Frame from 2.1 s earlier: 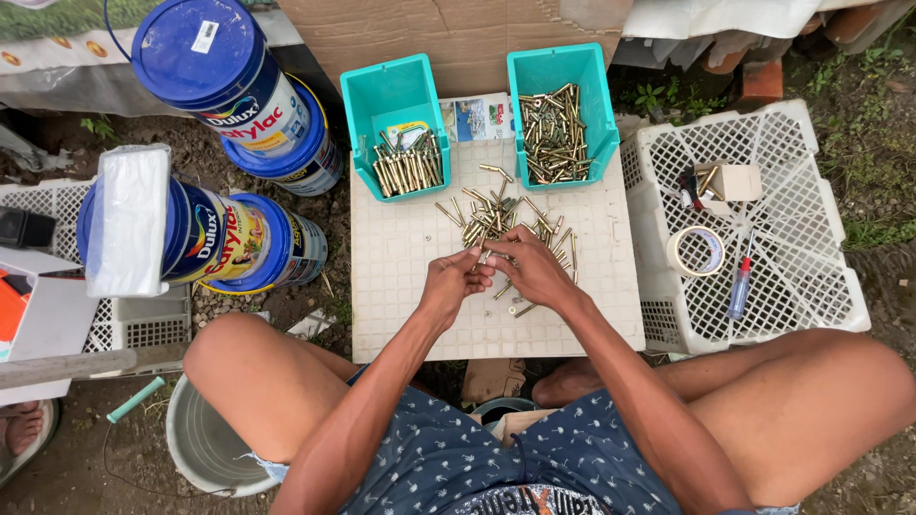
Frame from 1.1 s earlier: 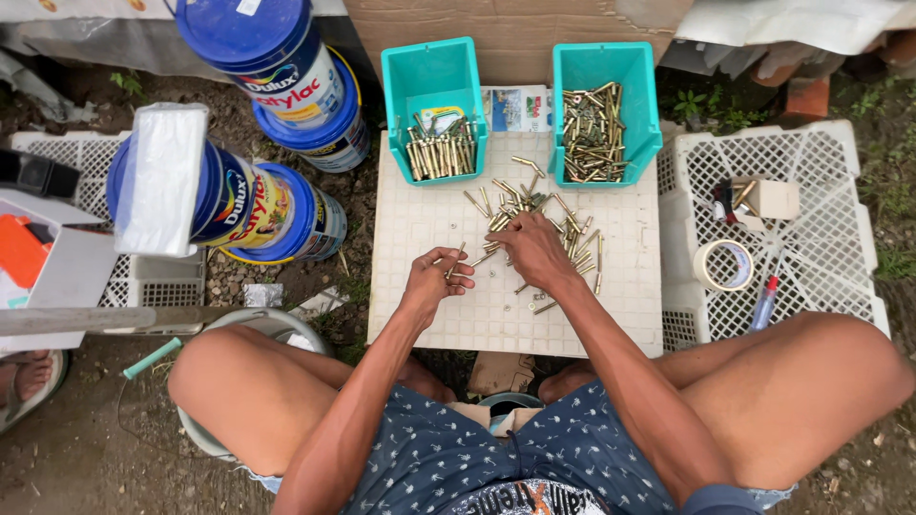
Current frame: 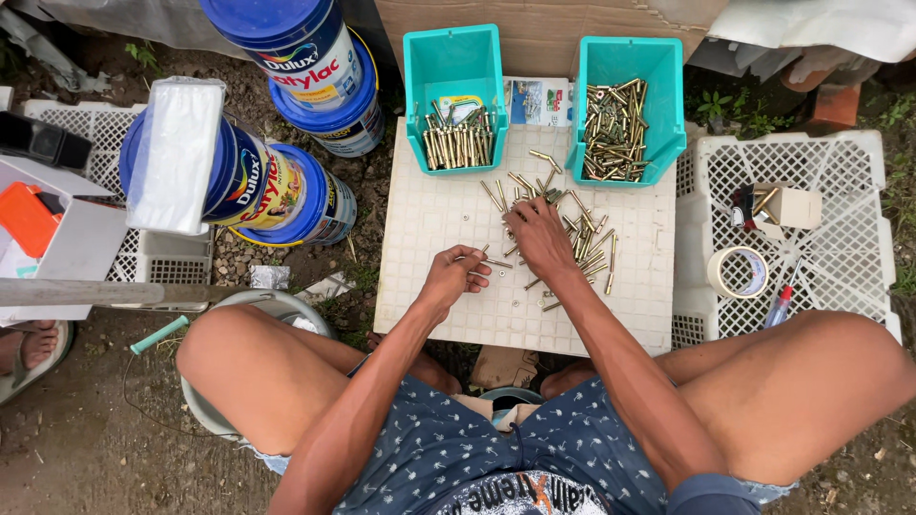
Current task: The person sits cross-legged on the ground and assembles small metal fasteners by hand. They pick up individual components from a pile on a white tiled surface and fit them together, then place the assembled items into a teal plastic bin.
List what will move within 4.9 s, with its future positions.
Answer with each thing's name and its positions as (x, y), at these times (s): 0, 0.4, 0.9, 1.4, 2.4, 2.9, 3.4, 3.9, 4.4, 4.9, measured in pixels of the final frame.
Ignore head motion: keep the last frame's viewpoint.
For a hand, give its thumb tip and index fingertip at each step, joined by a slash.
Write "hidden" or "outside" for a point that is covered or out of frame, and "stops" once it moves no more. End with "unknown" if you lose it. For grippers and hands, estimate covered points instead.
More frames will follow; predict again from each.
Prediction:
brass-colored anchor bolt: (477, 260) (479, 255) (496, 258) (494, 251) (498, 254) (499, 256) (506, 255) (499, 256) (496, 247) (486, 254)
left hand: (479, 255)/(484, 258) (481, 252)/(488, 255) (498, 247)/(507, 250) (499, 242)/(508, 244) (503, 243)/(512, 245) (503, 247)/(512, 248) (504, 250)/(514, 253) (502, 246)/(510, 244) (500, 241)/(503, 242) (496, 243)/(499, 243)
right hand: (510, 229)/(509, 225) (508, 239)/(507, 236) (514, 250)/(506, 242) (554, 242)/(549, 241) (541, 253)/(548, 247) (542, 250)/(551, 249) (516, 246)/(517, 238) (509, 243)/(510, 238) (512, 239)/(510, 227) (539, 238)/(528, 248)

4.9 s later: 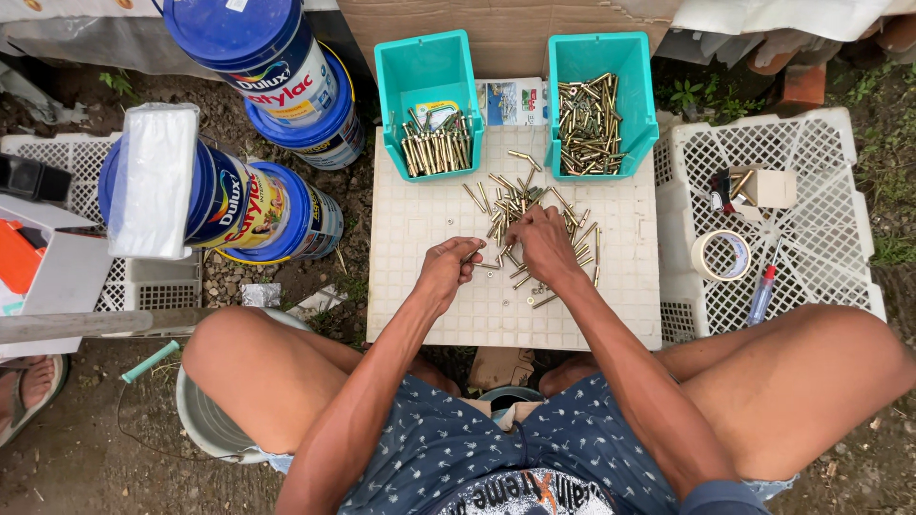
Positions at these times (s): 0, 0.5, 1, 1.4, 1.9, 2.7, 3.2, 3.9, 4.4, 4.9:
brass-colored anchor bolt: (469, 256) (469, 255) (469, 255) (469, 253) (466, 254) (476, 253) (481, 254) (489, 254) (486, 250) (495, 251)
left hand: (478, 244)/(482, 244) (477, 244)/(481, 244) (477, 243)/(481, 245) (477, 244)/(479, 244) (474, 244)/(478, 244) (483, 243)/(485, 244) (494, 248)/(496, 249) stops
right hand: (521, 236)/(512, 247) (535, 231)/(514, 235) (525, 233)/(505, 231) (522, 226)/(510, 228) (519, 236)/(499, 244) (560, 238)/(545, 236) (547, 252)/(548, 259) (543, 256)/(551, 263) (524, 250)/(524, 240) (505, 258)/(502, 242)

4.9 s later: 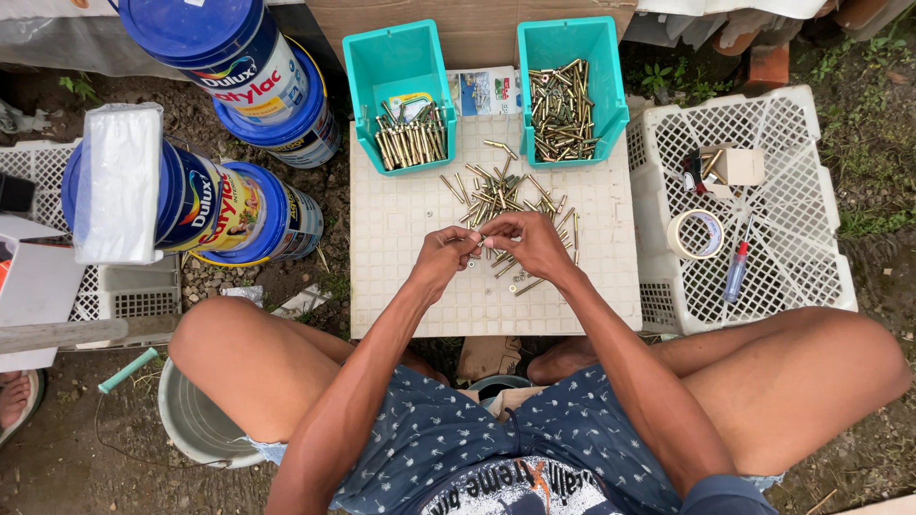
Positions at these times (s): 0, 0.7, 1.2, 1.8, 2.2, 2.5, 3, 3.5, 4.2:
brass-colored anchor bolt: (472, 239) (484, 241) (490, 241) (490, 230) (477, 236) (470, 241) (470, 241) (478, 233) (478, 223)
left hand: (478, 236)/(479, 239) (478, 243)/(485, 239) (481, 238)/(498, 227) (483, 232)/(489, 219) (482, 235)/(482, 230) (475, 234)/(477, 234) (472, 233)/(475, 234) (475, 231)/(480, 231) (474, 223)/(479, 222)
right hand: (483, 245)/(478, 230) (494, 242)/(492, 235) (509, 229)/(512, 248) (509, 224)/(507, 227) (501, 247)/(503, 238) (499, 247)/(504, 240) (490, 243)/(493, 242) (484, 232)/(485, 225) (481, 223)/(480, 213)

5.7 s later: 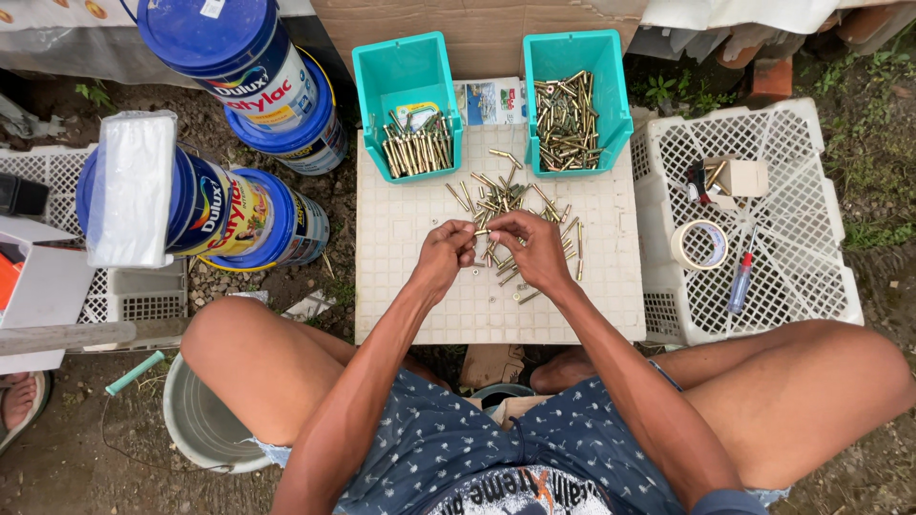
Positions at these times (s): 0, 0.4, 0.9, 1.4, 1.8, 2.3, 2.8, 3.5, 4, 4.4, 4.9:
brass-colored anchor bolt: (481, 232) (482, 233) (485, 237) (488, 239) (489, 220) (497, 227) (500, 230) (507, 237) (501, 237) (504, 230) (513, 233)
left hand: (471, 228)/(477, 230) (471, 228)/(473, 228) (474, 231)/(474, 232) (480, 238)/(479, 234) (472, 220)/(485, 224) (478, 219)/(487, 227) (484, 221)/(494, 233) (490, 224)/(497, 239) (490, 226)/(498, 239) (490, 224)/(497, 237) (497, 235)/(501, 235)
right hand: (490, 234)/(486, 223) (491, 232)/(490, 225) (492, 226)/(497, 238) (498, 225)/(500, 248) (512, 212)/(519, 238) (514, 216)/(523, 253) (519, 223)/(523, 265) (513, 244)/(525, 237) (510, 246)/(523, 252) (523, 224)/(528, 243) (525, 215)/(539, 247)

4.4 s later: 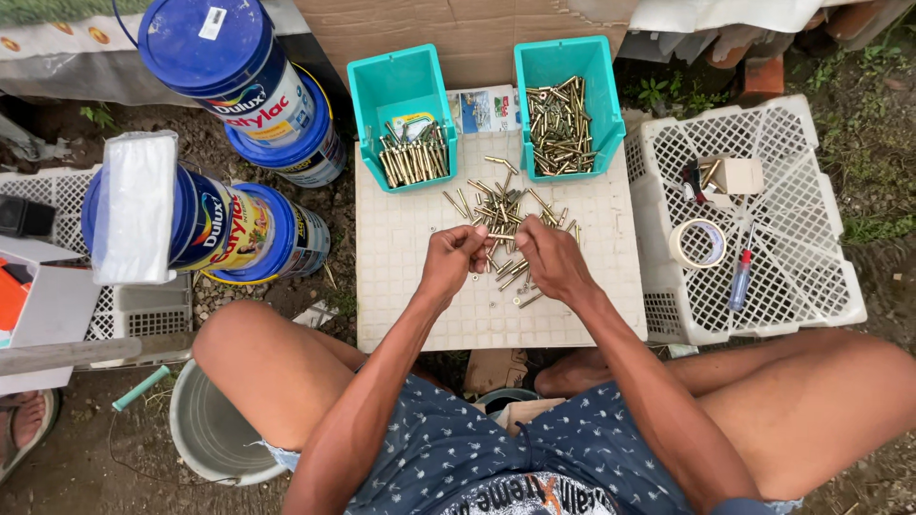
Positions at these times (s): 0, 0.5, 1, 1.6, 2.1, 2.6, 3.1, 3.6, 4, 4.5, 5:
brass-colored anchor bolt: (499, 236) (509, 239) (502, 235) (508, 233) (509, 235) (509, 234) (509, 235) (509, 238) (500, 251) (392, 167) (384, 164)
left hand: (486, 230)/(493, 243) (493, 241)/(497, 240) (489, 232)/(495, 243) (493, 236)/(496, 238) (494, 238)/(498, 238) (494, 239)/(498, 238) (493, 240)/(497, 238) (491, 243)/(497, 242) (499, 261)/(502, 251) (400, 181)/(399, 175) (403, 178)/(398, 172)
right hand: (517, 229)/(524, 247) (520, 220)/(534, 251) (519, 228)/(523, 251) (526, 213)/(539, 249) (526, 212)/(540, 251) (525, 212)/(538, 250) (524, 214)/(539, 252) (519, 219)/(538, 253) (505, 231)/(531, 262) (521, 227)/(522, 249) (528, 225)/(526, 243)

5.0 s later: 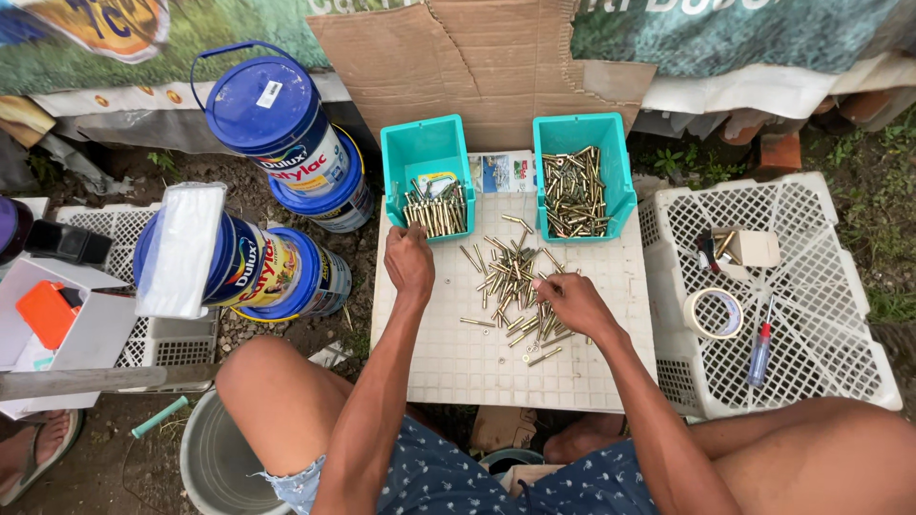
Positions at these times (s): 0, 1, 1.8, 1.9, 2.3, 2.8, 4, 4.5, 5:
thin metal bolt: hidden hidden hidden hidden hidden hidden (511, 301) (501, 297) (484, 304)
left hand: (423, 232)/(419, 227) (511, 257)/(498, 258) (509, 269)/(512, 268) (525, 279)/(527, 277) (526, 244)/(516, 244) (517, 246)/(512, 250) (514, 308)/(519, 298) (506, 300)/(510, 288) (491, 294)/(494, 296)
right hand: (538, 285)/(536, 302) (558, 284)/(561, 298) (544, 284)/(545, 282) (530, 294)/(534, 275) (560, 289)/(557, 278) (573, 264)/(566, 257) (529, 286)/(539, 268) (547, 274)/(550, 274) (582, 283)/(577, 277)

